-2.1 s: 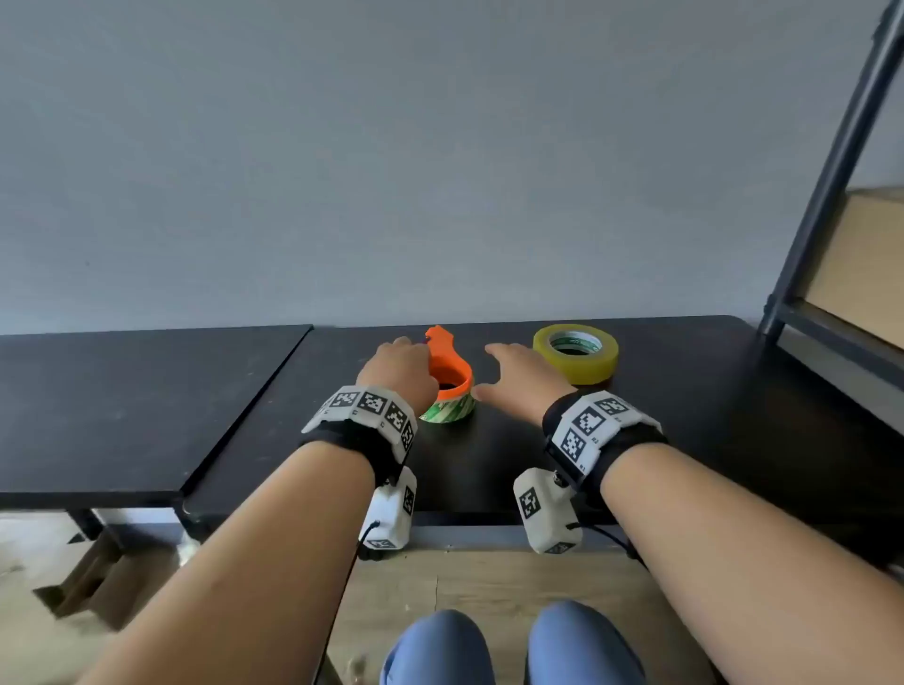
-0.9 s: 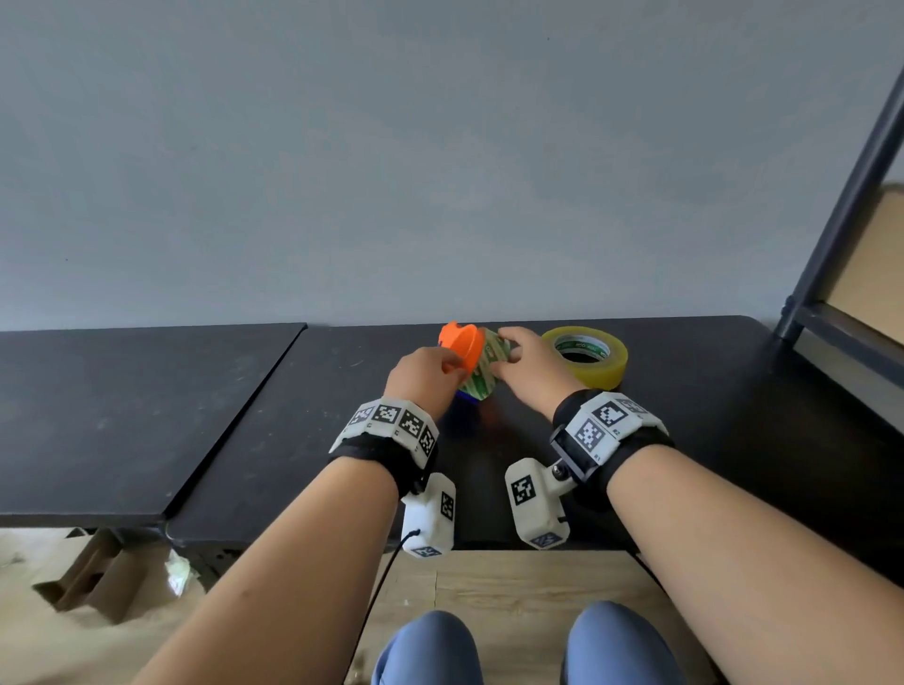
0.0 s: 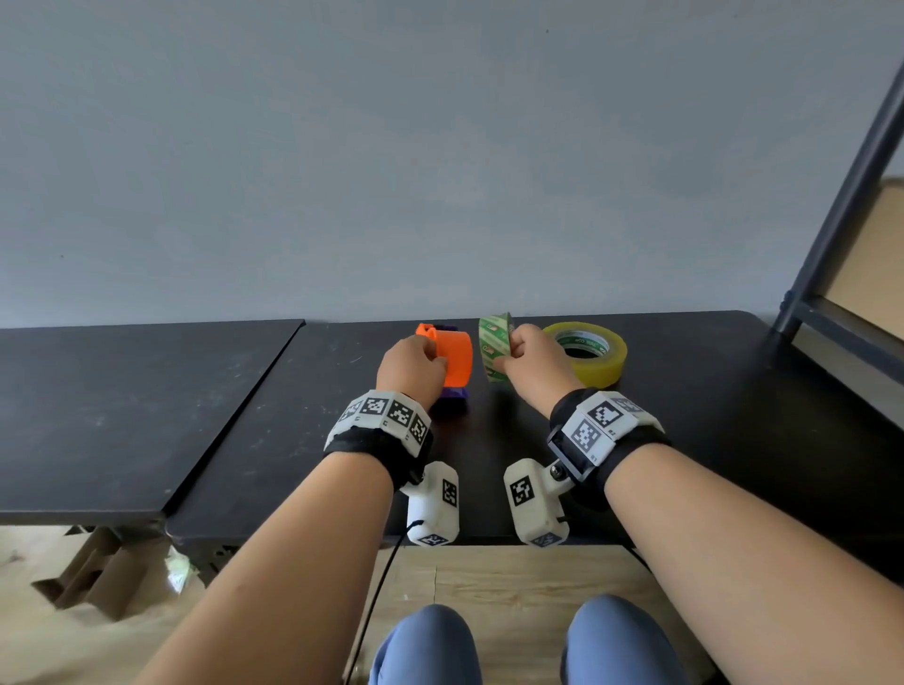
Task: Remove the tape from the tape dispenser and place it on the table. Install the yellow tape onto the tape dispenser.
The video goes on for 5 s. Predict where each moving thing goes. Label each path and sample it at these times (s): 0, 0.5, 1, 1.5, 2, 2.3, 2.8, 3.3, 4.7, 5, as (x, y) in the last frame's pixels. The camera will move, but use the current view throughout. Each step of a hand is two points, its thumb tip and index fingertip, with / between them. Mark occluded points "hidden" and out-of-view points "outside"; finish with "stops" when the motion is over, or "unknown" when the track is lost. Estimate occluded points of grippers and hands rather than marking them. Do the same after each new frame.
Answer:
orange and purple tape dispenser: (451, 359) (435, 366) (412, 376) (412, 376) (412, 376) (412, 376) (434, 378) (432, 372) (468, 403) (468, 403)
green patterned tape roll: (496, 346) (489, 351) (514, 338) (667, 376) (718, 397) stops
yellow tape roll: (585, 352) (585, 352) (585, 352) (585, 352) (585, 352) (585, 352) (585, 352) (585, 352) (558, 395) (566, 399)
left hand: (438, 358)/(439, 359) (403, 387)/(393, 369) (451, 360)/(450, 336) (588, 387)/(594, 353) (550, 370)/(553, 337) (450, 362)/(459, 332) (426, 369)/(413, 360) (436, 373)/(417, 350) (515, 388)/(511, 380) (546, 392)/(520, 367)
right hand: (498, 356)/(504, 348) (492, 358)/(499, 350) (533, 355)/(527, 340) (695, 387)/(673, 378) (657, 364)/(641, 346) (555, 358)/(544, 345) (454, 384)/(446, 355) (494, 359)/(475, 340) (583, 386)/(565, 390) (618, 384)/(595, 370)

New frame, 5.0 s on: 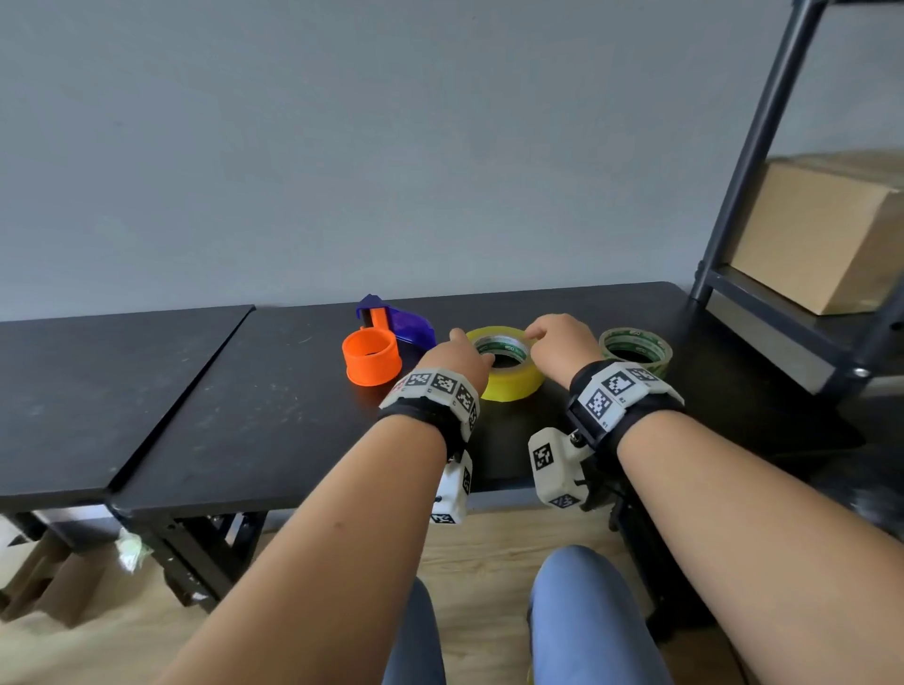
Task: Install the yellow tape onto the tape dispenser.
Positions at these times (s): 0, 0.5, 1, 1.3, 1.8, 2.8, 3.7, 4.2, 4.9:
orange and purple tape dispenser: (379, 346) (379, 346) (379, 346) (379, 346) (379, 346) (379, 346) (349, 299) (410, 273) (422, 237)
yellow tape roll: (503, 363) (506, 375) (488, 358) (431, 315) (367, 327) (371, 349) (392, 335) (428, 317) (445, 298)
left hand: (482, 356)/(459, 336) (476, 358)/(473, 344) (440, 324)/(441, 318) (377, 299)/(376, 301) (333, 333)/(339, 327) (338, 349)/(330, 326) (358, 326)/(362, 344) (417, 311)/(423, 317) (448, 313)/(444, 300)
right hand: (545, 345)/(526, 334) (526, 347)/(518, 320) (521, 334)/(518, 324) (456, 301)/(474, 301) (393, 313)/(411, 318) (396, 330)/(401, 331) (401, 353)/(395, 321) (444, 342)/(429, 315) (448, 276)/(453, 297)

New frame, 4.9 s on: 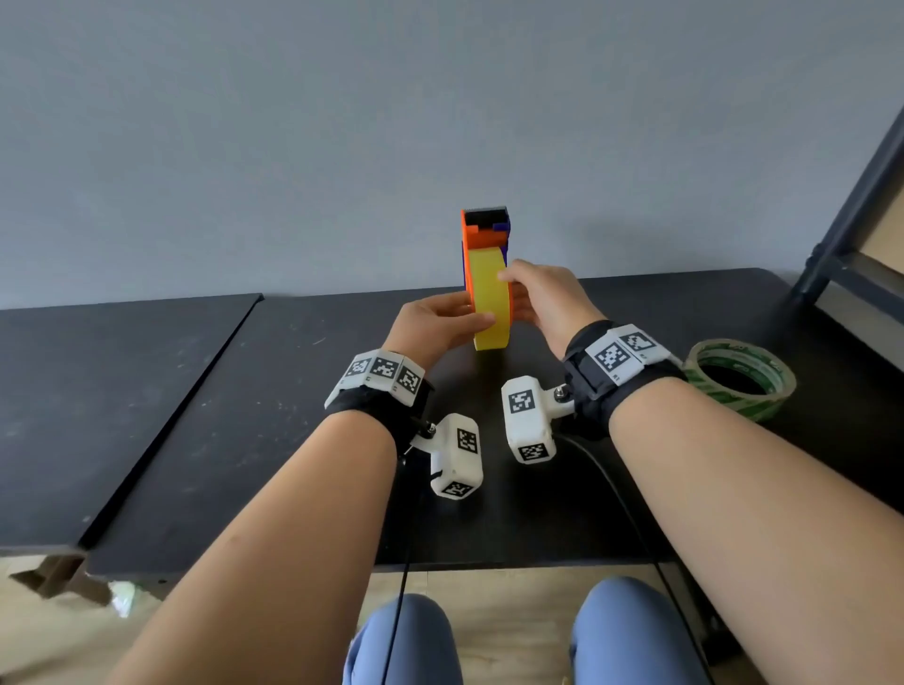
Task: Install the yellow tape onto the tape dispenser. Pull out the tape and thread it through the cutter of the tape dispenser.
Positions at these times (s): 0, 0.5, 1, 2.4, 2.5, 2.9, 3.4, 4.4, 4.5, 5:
orange and purple tape dispenser: (484, 254) (472, 236) (468, 248) (467, 255) (466, 255) (465, 256) (456, 258) (456, 277) stops
left hand: (494, 319)/(487, 300) (489, 282)/(485, 285) (485, 283)/(484, 282) (483, 282)/(480, 279) (481, 277)/(479, 278) (483, 298)/(480, 277) (476, 273)/(469, 270) (477, 267)/(476, 268) (474, 275)/(476, 269) (473, 287)/(473, 268)
right hand: (495, 272)/(497, 295) (498, 263)/(496, 278) (495, 266)/(495, 286) (495, 280)/(507, 289) (496, 281)/(502, 290) (494, 274)/(486, 283) (495, 285)/(492, 292) stops

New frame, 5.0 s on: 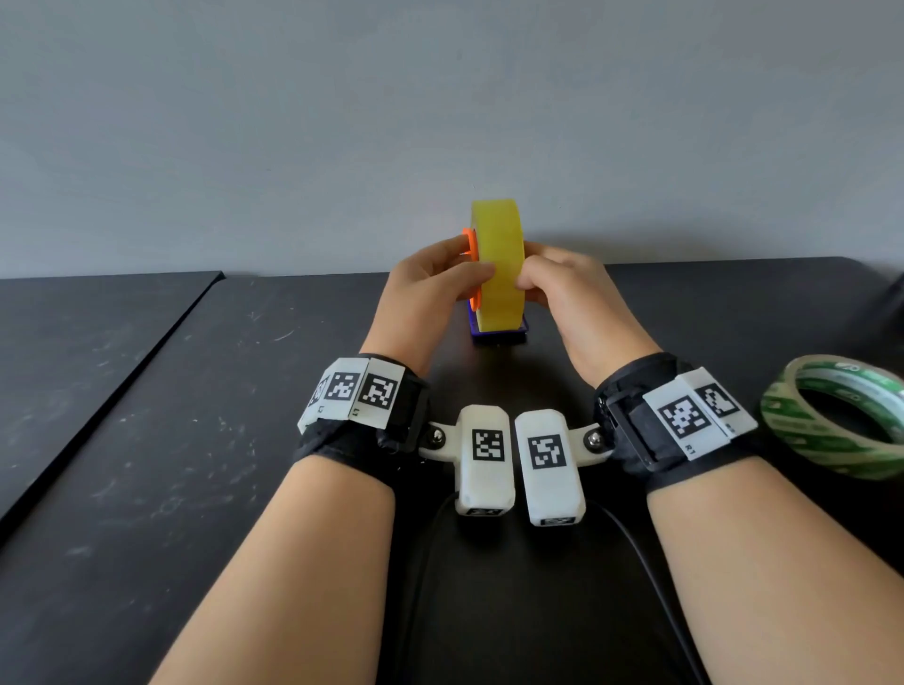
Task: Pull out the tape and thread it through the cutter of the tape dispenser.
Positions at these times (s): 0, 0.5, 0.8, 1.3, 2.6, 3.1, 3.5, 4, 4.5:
left hand: (485, 273)/(485, 247) (487, 286)/(489, 247) (491, 293)/(492, 257) (494, 296)/(493, 260) (490, 258)/(492, 260) (489, 296)/(490, 264) (482, 264)/(487, 260) (489, 264)/(488, 265) (488, 294)/(488, 268)
right hand: (514, 276)/(500, 283) (511, 267)/(494, 278) (518, 268)/(513, 291) (517, 266)/(511, 294) (516, 280)/(524, 286) (505, 257)/(504, 280) (511, 280)/(510, 297) (513, 277)/(534, 284) (510, 261)/(516, 284)

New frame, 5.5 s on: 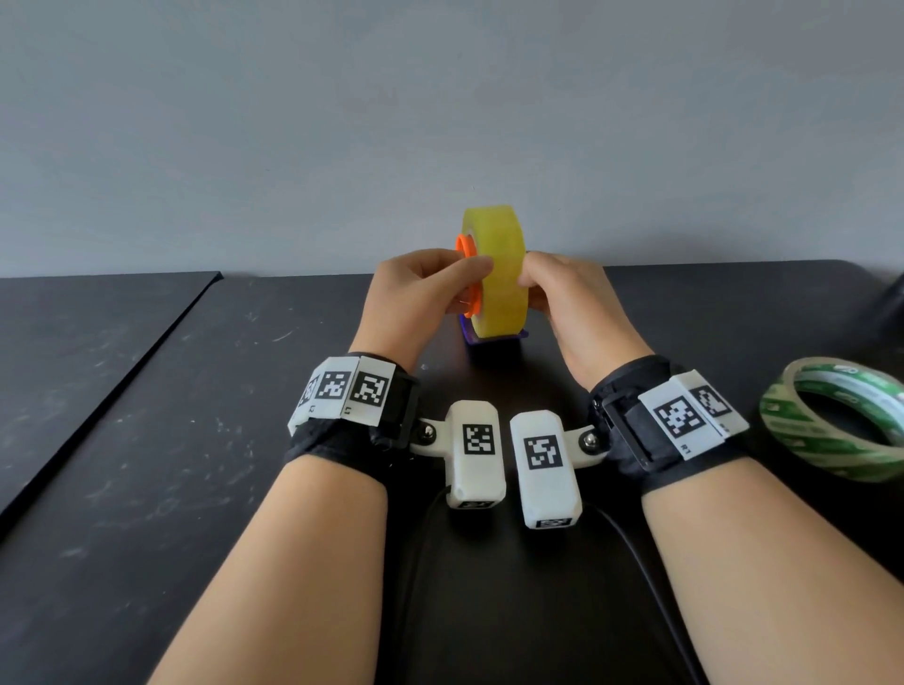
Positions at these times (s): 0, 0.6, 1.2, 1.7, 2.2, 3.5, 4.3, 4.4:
orange and purple tape dispenser: (472, 291) (470, 291) (465, 288) (467, 288) (471, 278) (458, 271) stops
left hand: (486, 260)/(485, 271) (485, 263)/(485, 270) (473, 254)/(477, 265) (476, 251)/(482, 269) (494, 284)/(488, 271) (489, 279)/(486, 262) (499, 295)/(488, 272) (497, 292)/(482, 270)
right hand: (509, 268)/(508, 273) (501, 263)/(495, 280) (501, 268)/(498, 286) (504, 259)/(488, 282) (504, 263)/(495, 279) (512, 250)/(505, 241) (524, 245)/(515, 242) (524, 245)/(518, 239)

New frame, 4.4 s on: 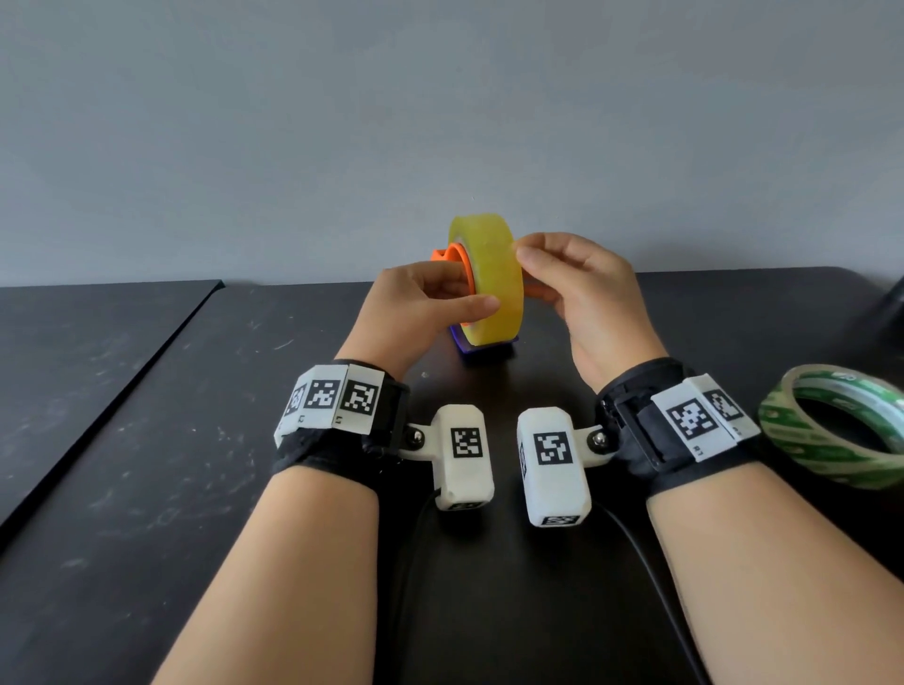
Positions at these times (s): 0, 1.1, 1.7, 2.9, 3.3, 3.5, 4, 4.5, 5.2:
orange and purple tape dispenser: (460, 278) (456, 326) (457, 355) (490, 277) (500, 278) (508, 286) (520, 293) (531, 299) (532, 326)
yellow tape roll: (487, 280) (481, 310) (492, 359) (505, 367) (507, 371) (514, 382) (510, 387) (499, 391) (479, 390)
left hand: (497, 301)/(482, 279) (495, 326)/(473, 281) (452, 298)/(478, 344) (460, 387)/(489, 366) (470, 346)/(496, 355) (481, 353)/(507, 371) (549, 366)/(528, 359) (541, 378)/(519, 356) (495, 372)/(479, 344)
right hand: (524, 254)/(517, 248) (508, 296)/(499, 265) (529, 366)/(521, 363) (530, 317)/(513, 307) (528, 322)/(510, 315) (529, 297)/(513, 295) (562, 267)/(518, 264) (544, 286)/(536, 305) (589, 265)/(576, 294)

